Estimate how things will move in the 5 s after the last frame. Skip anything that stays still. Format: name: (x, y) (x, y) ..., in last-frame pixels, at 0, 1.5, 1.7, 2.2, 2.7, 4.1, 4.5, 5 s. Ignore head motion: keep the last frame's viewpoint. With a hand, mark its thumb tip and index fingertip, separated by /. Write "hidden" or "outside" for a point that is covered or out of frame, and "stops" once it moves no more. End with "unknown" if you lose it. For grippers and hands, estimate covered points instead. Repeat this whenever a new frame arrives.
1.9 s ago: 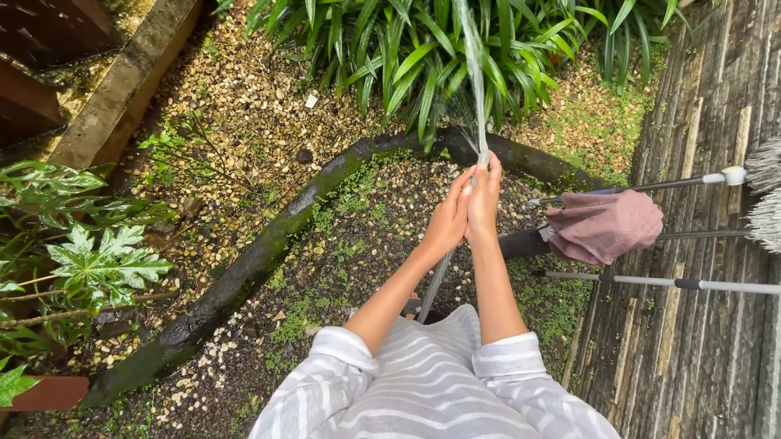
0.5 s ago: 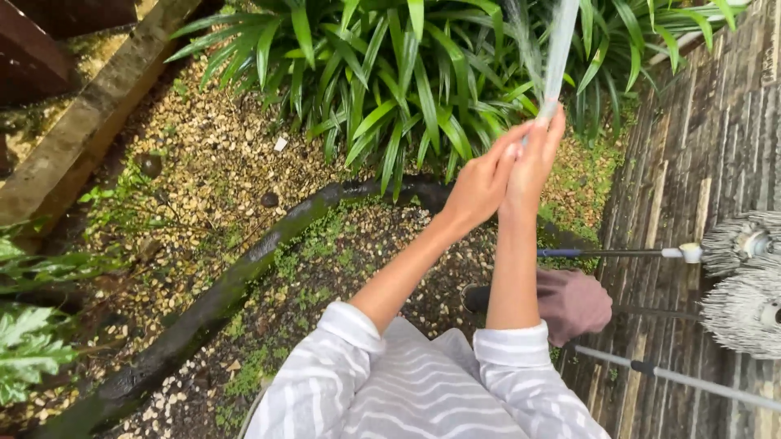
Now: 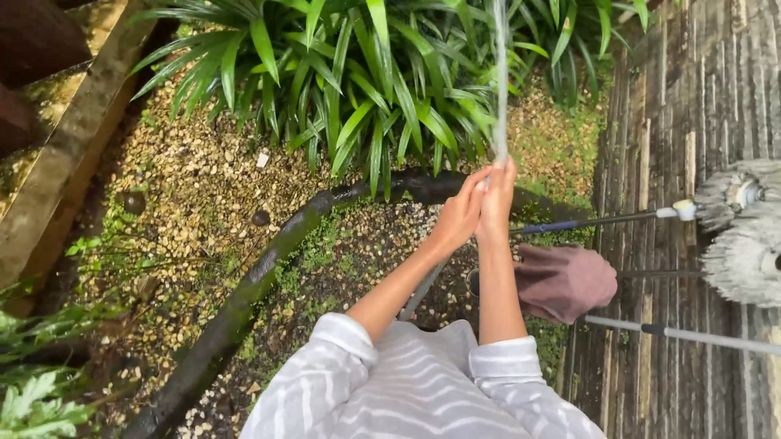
grey garden hose: (430, 278) (455, 295) (457, 297) (458, 296) (456, 294) (452, 287) (440, 287) (424, 279)
left hand: (482, 189)/(492, 169) (533, 223)/(550, 207) (540, 225)/(557, 209) (542, 226)/(558, 211) (527, 227)/(541, 217) (495, 226)/(503, 220) (479, 223)/(484, 218) (446, 215)/(451, 209)
right hand: (496, 164)/(504, 153) (557, 206)/(570, 197) (563, 208)/(578, 199) (564, 212)/(576, 202) (547, 214)/(557, 207) (510, 214)/(516, 209) (490, 211)/(495, 207) (455, 199)/(463, 196)

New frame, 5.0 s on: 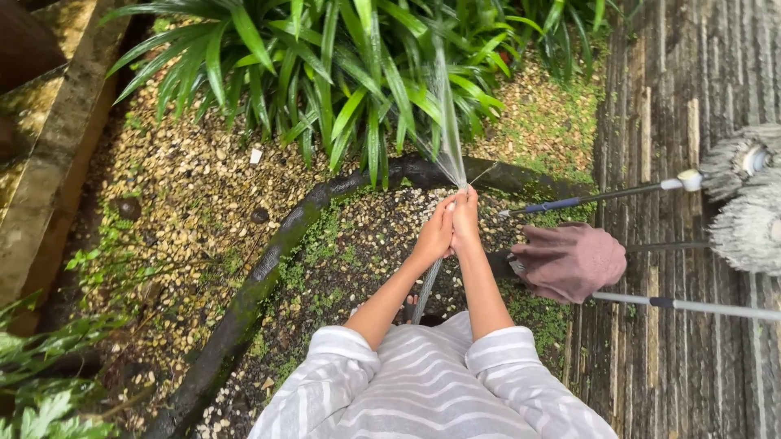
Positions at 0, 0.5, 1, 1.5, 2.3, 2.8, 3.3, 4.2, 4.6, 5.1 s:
grey garden hose: (432, 273) (406, 275) (397, 279) (426, 282) (406, 284) (410, 278) (433, 279) (442, 277) (431, 274) (398, 275)
left hand: (451, 207)/(455, 200) (407, 211)/(411, 204) (393, 215)/(398, 209) (440, 218)/(445, 213) (399, 209)/(403, 191) (408, 202)/(412, 181) (467, 192)/(479, 167) (495, 192)/(511, 169) (468, 184)/(481, 162) (407, 181)/(414, 157)
right hand: (459, 190)/(466, 185) (414, 187)/(421, 180) (399, 194)/(408, 184) (446, 203)/(456, 193) (400, 190)/(403, 173) (411, 181)/(415, 162) (478, 172)/(484, 150) (513, 170)/(524, 153) (482, 161)/(494, 145) (416, 158)/(423, 139)

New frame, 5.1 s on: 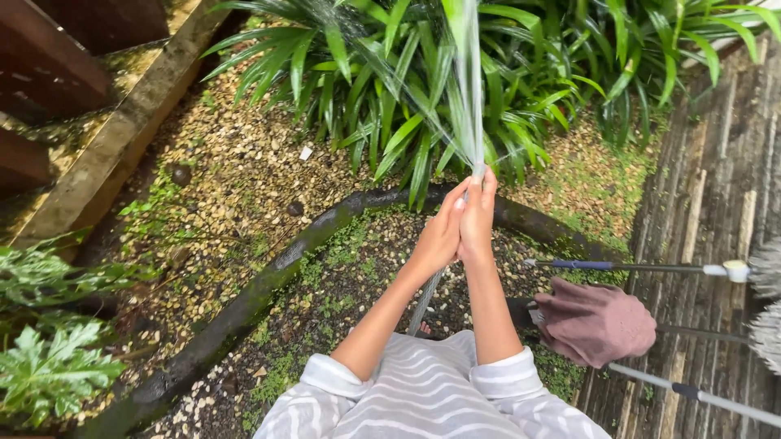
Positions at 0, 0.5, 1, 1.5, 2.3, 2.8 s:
grey garden hose: (431, 287) (415, 282) (420, 281) (436, 281) (455, 282) (444, 243)
left hand: (462, 200)/(471, 180) (425, 195)/(434, 173) (440, 194)/(448, 174) (469, 193)/(480, 173) (512, 192)/(529, 168) (543, 90)/(563, 48)
right hand: (474, 181)/(483, 165) (434, 174)/(440, 157) (446, 172)/(454, 155) (481, 173)/(489, 156) (529, 173)/(538, 151) (582, 46)/(597, 19)

